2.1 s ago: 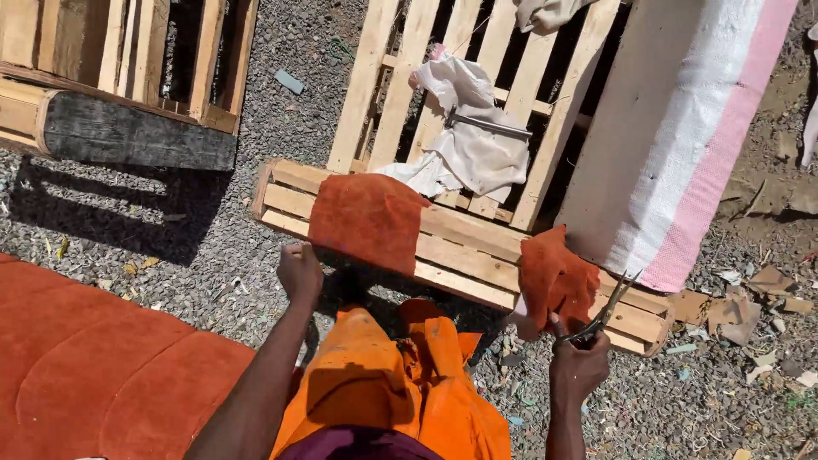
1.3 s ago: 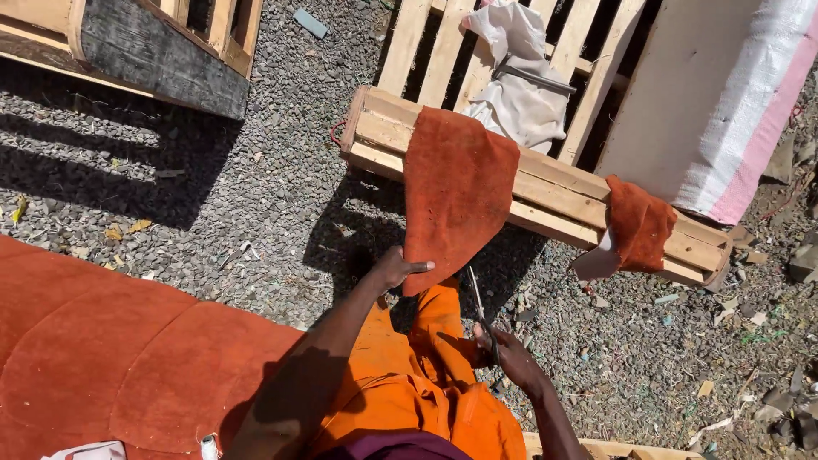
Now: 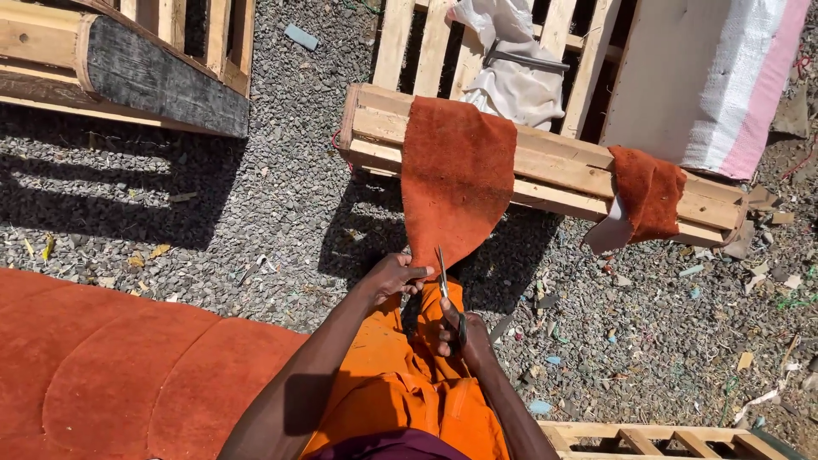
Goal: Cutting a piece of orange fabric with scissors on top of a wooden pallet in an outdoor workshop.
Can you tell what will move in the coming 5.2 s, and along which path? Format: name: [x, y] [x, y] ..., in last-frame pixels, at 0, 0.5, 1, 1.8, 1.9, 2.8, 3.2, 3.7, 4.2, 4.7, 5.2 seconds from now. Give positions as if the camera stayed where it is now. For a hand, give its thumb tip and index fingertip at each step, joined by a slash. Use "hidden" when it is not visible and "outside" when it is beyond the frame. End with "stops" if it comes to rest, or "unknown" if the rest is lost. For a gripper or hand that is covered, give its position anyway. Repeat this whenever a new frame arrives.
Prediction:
black-handled metal scissors: [447, 300] [442, 295] [438, 292] [437, 264] [438, 256] [433, 269] [457, 206] [458, 231] [468, 235] stops
orange fabric piece with white backing: [456, 179] [465, 179] [454, 191] [455, 174] [454, 176] [457, 184] [467, 183] [465, 164] stops
left hand: [432, 272]/[427, 270] [435, 283]/[412, 276] [426, 289]/[410, 285] [424, 251]/[405, 241] [427, 242]/[422, 239] [427, 272]/[417, 286] [429, 304]/[415, 330] [424, 214]/[417, 203] [451, 195]/[449, 200] [454, 219]/[454, 213] [448, 220]/[446, 214]
right hand: [437, 301]/[443, 331] [440, 301]/[444, 335] [432, 295]/[432, 324] [430, 263]/[437, 298] [432, 257]/[430, 291] [439, 257]/[421, 297] [452, 207]/[443, 243] [462, 235]/[453, 271] [468, 249]/[467, 280] [466, 255]/[469, 283] [466, 247]/[469, 275]

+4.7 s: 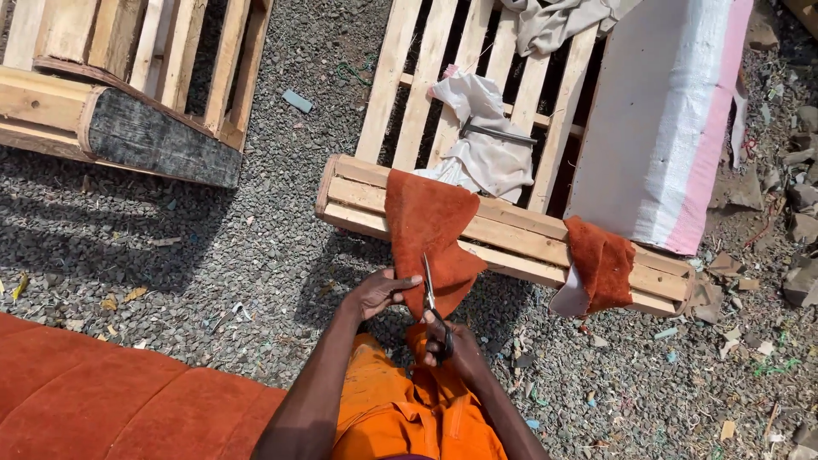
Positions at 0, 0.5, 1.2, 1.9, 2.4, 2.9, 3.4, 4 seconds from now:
black-handled metal scissors: [432, 304] [432, 299] [442, 266] [551, 123] [540, 325] [568, 347] [563, 248] [578, 309]
orange fabric piece with white backing: [429, 236] [430, 232] [450, 240] [465, 341] [521, 330] [554, 348] [528, 264] [504, 260]
narrow orange fabric offcut: hidden hidden hidden [425, 332] [545, 237] [593, 246] stops
left hand: [420, 280]/[422, 272] [415, 280]/[415, 273] [430, 319]/[429, 341] [413, 355]/[411, 364] [615, 189]/[612, 221] [549, 273]/[535, 270] [493, 300]/[493, 296] [479, 186]/[465, 173]
right hand: [429, 316]/[431, 344] [428, 308]/[431, 335] [452, 251]/[438, 290] [538, 147]/[540, 166] [508, 346]/[533, 336] [537, 364]/[535, 361] [518, 278]/[529, 287] [531, 324]/[547, 328]

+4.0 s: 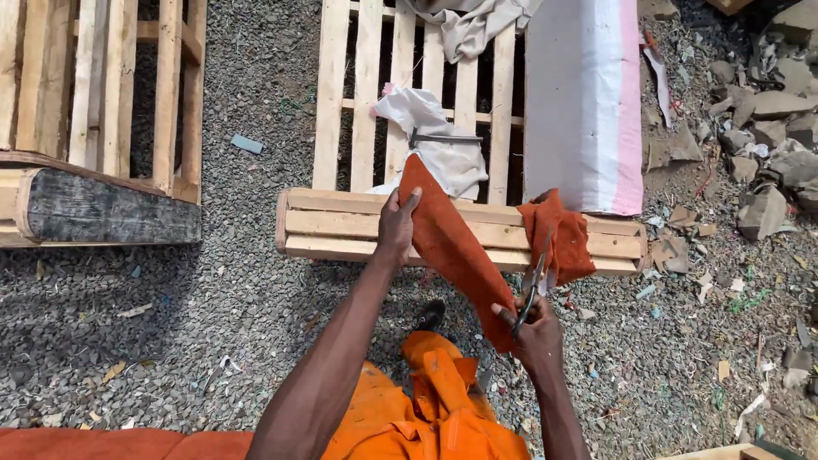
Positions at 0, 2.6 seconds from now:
black-handled metal scissors: [534, 284] [505, 213]
left hand: [419, 189]/[407, 180] [408, 211]/[405, 214]
right hand: [495, 308]/[511, 309] [488, 223]/[504, 234]

